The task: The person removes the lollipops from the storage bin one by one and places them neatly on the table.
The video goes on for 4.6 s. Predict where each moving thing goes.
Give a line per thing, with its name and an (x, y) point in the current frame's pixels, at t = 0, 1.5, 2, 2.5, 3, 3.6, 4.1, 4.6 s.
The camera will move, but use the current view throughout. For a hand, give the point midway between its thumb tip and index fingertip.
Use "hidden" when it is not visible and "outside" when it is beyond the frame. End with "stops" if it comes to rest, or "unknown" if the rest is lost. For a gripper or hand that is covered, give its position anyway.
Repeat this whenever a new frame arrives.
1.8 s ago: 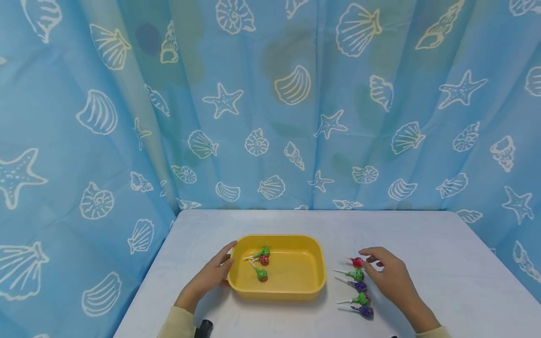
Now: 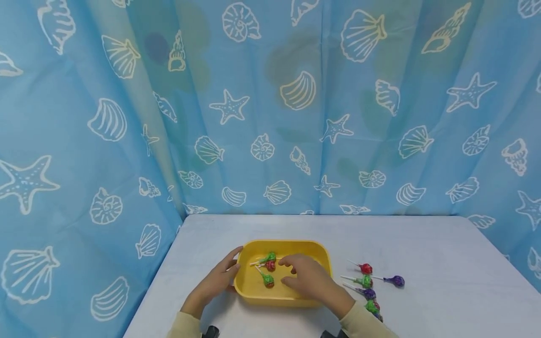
green lollipop: (267, 279) (267, 277) (269, 276) (270, 276) (276, 272) (294, 265) (310, 261) (321, 261)
right hand: (284, 269) (274, 277) (277, 276) (278, 275) (281, 272) (297, 264) (312, 260) (324, 259)

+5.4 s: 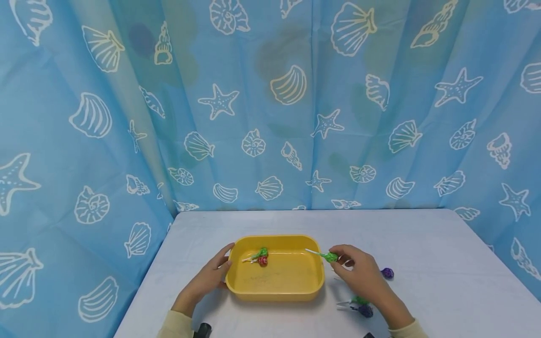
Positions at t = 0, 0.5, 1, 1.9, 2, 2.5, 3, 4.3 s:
green lollipop: (330, 256) (340, 260) (349, 263) (379, 280) (380, 281) (384, 286) (387, 288) (387, 292)
right hand: (332, 253) (342, 256) (350, 259) (378, 276) (380, 278) (383, 282) (387, 285) (371, 269)

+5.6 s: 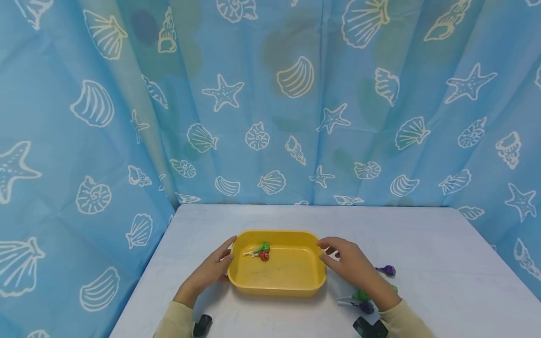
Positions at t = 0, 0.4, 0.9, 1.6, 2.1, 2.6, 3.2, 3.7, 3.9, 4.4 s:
right hand: (320, 247) (305, 249) (297, 248) (285, 248) (275, 251) (270, 255) (269, 258) (271, 260) (271, 260) (277, 258)

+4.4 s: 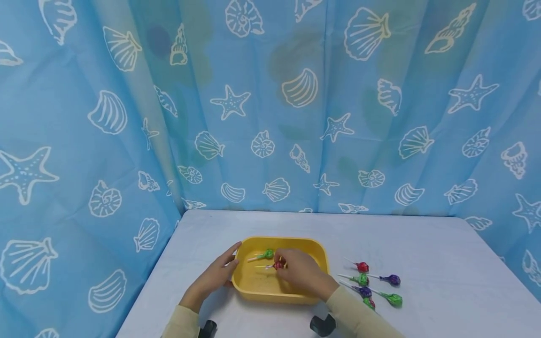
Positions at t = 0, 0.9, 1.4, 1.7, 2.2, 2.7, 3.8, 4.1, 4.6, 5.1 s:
red lollipop: (277, 266) (287, 267) (294, 267) (299, 266) (312, 265) (338, 266) (373, 281) (382, 288) (386, 295) (399, 308)
right hand: (280, 265) (291, 266) (297, 265) (302, 265) (314, 265) (336, 263) (371, 278) (378, 284) (384, 291) (393, 303)

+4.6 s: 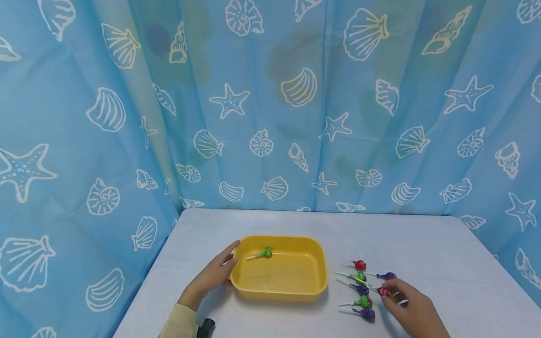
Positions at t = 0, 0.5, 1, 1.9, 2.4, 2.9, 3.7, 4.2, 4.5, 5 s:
red lollipop: (383, 292) (396, 304) stops
right hand: (381, 288) (389, 300) (393, 304) (391, 304) (388, 280) (363, 267) (341, 258) (327, 254) (316, 254) (303, 254)

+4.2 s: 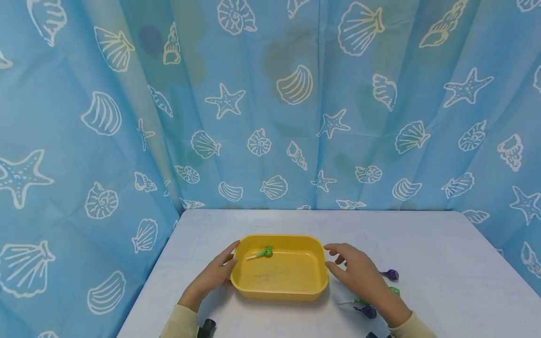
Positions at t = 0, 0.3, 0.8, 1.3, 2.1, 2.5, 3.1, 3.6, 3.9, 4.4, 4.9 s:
right hand: (327, 252) (316, 252) (303, 253) (290, 251) (278, 250) (273, 252) (273, 254) (274, 255) stops

